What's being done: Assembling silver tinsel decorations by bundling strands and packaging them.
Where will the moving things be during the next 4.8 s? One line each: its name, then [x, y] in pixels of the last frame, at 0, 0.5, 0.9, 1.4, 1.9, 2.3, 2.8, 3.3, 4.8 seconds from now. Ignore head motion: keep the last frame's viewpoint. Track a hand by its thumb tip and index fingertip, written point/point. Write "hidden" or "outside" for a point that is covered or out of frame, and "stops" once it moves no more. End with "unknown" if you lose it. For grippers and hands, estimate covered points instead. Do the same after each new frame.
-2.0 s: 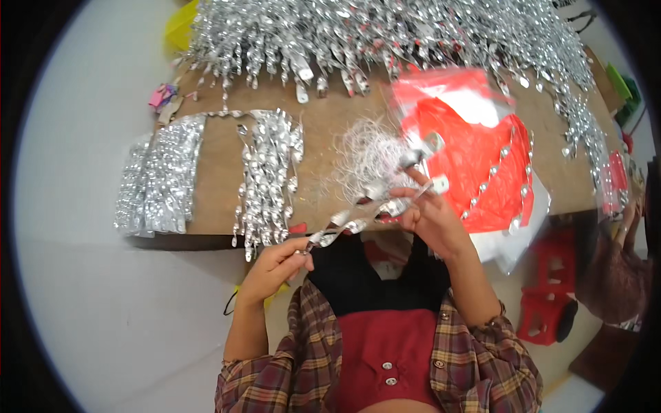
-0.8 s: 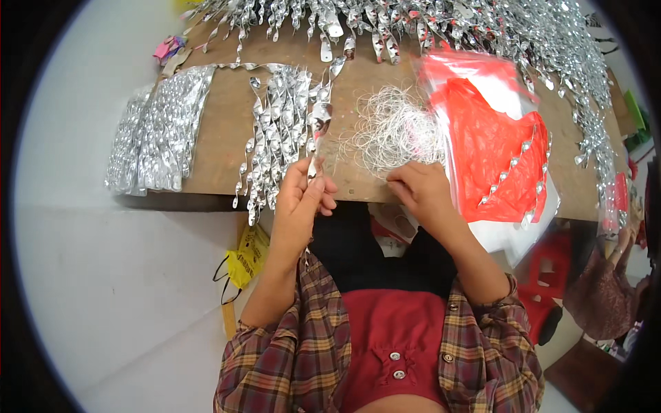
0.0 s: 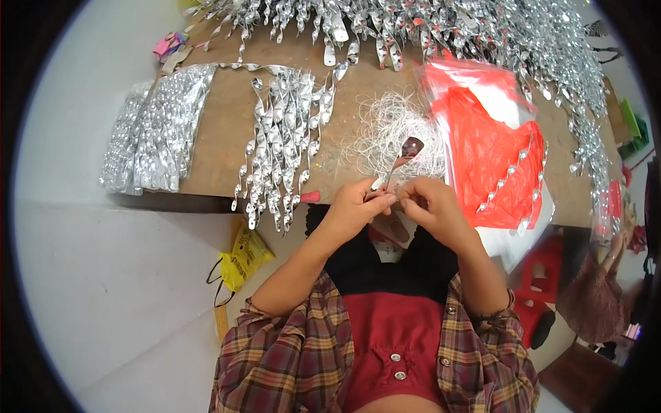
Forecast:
twisted silver strand: [372, 192] [394, 188] [396, 190] [404, 194] [405, 195] [410, 196] [406, 224] [408, 218] [427, 208]
thin white string: [398, 199] [416, 196] [455, 175] [459, 165] [449, 169] [449, 167] [429, 204] [417, 208] [448, 197]
left hand: [393, 199]/[395, 188] [412, 195]/[413, 195] [410, 199]/[411, 190] [408, 200]/[417, 187] [409, 202]/[419, 189] [411, 206]/[419, 193] [412, 212]/[425, 195] [408, 217]/[414, 208] [432, 213]/[445, 188]
right hand: [408, 202]/[412, 200] [422, 201]/[421, 190] [465, 181]/[464, 178] [467, 169]/[466, 168] [458, 175]/[458, 175] [456, 172]/[455, 172] [439, 207]/[435, 204] [428, 210]/[425, 206] [464, 183]/[454, 186]

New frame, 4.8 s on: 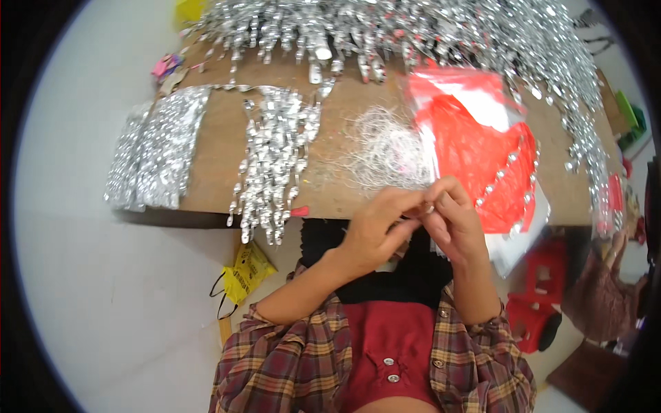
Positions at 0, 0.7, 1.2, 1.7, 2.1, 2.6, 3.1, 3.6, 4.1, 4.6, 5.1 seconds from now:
twisted silver strand: [407, 218] [363, 222] [358, 226] [330, 242] [326, 239] stops
thin white string: [427, 205] [412, 200] [404, 204] [402, 219] stops
left hand: [413, 222]/[423, 197] [372, 229]/[386, 201] [358, 240]/[370, 214] [391, 236]/[399, 221] [387, 227]/[393, 224] [391, 226]/[394, 220] [383, 220]/[388, 213] [388, 222]/[391, 221] stops
right hand: [442, 191]/[432, 194] [448, 184]/[439, 186] [445, 181]/[436, 183] [414, 207]/[408, 208] [416, 204]/[411, 196] [406, 218]/[404, 209] [402, 220]/[401, 219] stops

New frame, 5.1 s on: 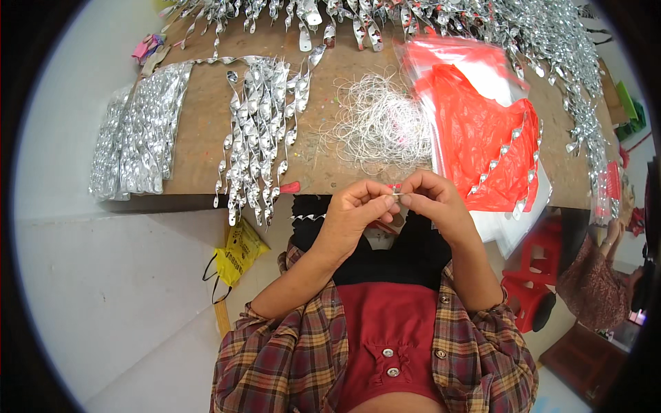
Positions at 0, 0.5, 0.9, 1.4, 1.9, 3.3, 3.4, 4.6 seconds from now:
left hand: [387, 198]/[391, 196] [386, 199]/[391, 196] [387, 202]/[393, 198] [387, 201]/[390, 198] [395, 209]/[396, 209] [381, 193]/[384, 192] [382, 194]/[384, 193] [390, 197]/[394, 193]
right hand: [405, 199]/[406, 196] [403, 198]/[404, 194] [403, 200]/[404, 194] [407, 197]/[403, 195] [403, 191]/[400, 193] [400, 197]/[400, 190] [401, 195]/[401, 188] [425, 175]/[418, 178]

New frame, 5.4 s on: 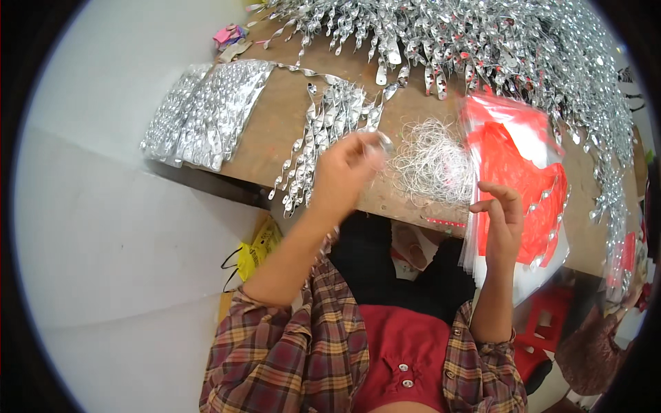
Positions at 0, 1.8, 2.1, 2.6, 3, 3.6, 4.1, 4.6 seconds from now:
twisted silver strand: [309, 72] [342, 125] [368, 203] [394, 202] [405, 197] [423, 210] [415, 207] [418, 203]
thin white string: hidden hidden [413, 202] [451, 208] [468, 207] [444, 216] [448, 220] [440, 219]
left hand: [383, 158]/[380, 142] [335, 127]/[342, 106] [390, 204]/[396, 192] [421, 210]/[418, 211] [428, 207]/[425, 209] [443, 221]/[442, 221] [437, 218]/[435, 221] [436, 217]/[436, 217]
right hand: [495, 199]/[492, 187] [430, 215]/[430, 213] [422, 209]/[423, 208] [459, 212]/[454, 212] [491, 209]/[490, 210] [454, 222]/[452, 209] [462, 222]/[463, 220] [450, 220]/[447, 204]

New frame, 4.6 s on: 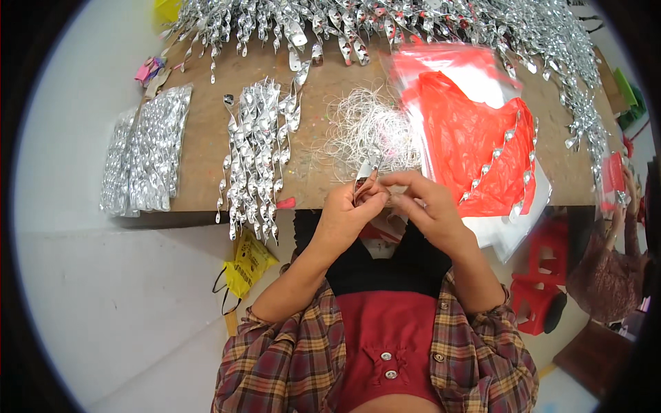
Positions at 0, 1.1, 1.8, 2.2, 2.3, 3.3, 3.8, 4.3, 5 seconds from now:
twisted silver strand: [357, 188] [379, 196] [373, 207] [381, 210] [382, 209] [398, 196] [364, 208] [354, 213] [312, 239]
thin white string: [389, 196] [414, 169] [404, 185] [396, 192] [397, 191] [425, 182] [405, 188] [397, 191] [389, 211]
left hand: [383, 196]/[386, 194] [386, 201]/[395, 182] [387, 213]/[390, 187] [383, 196]/[390, 189] [384, 194]/[390, 191] [406, 204]/[416, 181] [369, 214]/[380, 193] [355, 220]/[365, 199] [378, 222]/[384, 215]
right hand: [400, 196]/[392, 178] [418, 175]/[421, 155] [414, 183]/[413, 170] [403, 194]/[401, 186] [404, 193]/[402, 185] [442, 164]/[433, 169] [435, 170]/[427, 171] [440, 169]/[434, 170] [403, 203]/[397, 203]

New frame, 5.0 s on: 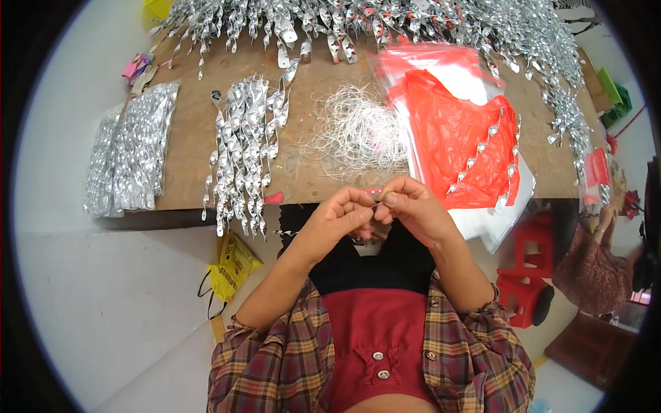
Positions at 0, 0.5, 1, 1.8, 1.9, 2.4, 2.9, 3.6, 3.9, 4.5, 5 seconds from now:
left hand: [368, 214]/[372, 207] [362, 208]/[366, 208] [364, 206]/[367, 205] [361, 200]/[368, 194] [362, 200]/[369, 195] [364, 207]/[367, 202] [358, 212]/[362, 206] [361, 213]/[365, 209] [360, 213]/[364, 209] [363, 213]/[367, 210] [361, 207]/[366, 207]
right hand: [392, 195]/[385, 195] [391, 193]/[385, 190] [381, 201]/[375, 191] [378, 199]/[377, 197] [378, 199]/[378, 196] [391, 193]/[391, 184] [397, 196]/[392, 187] [386, 206]/[376, 194] [390, 202]/[379, 192] [397, 194]/[393, 189] [394, 195]/[383, 196]

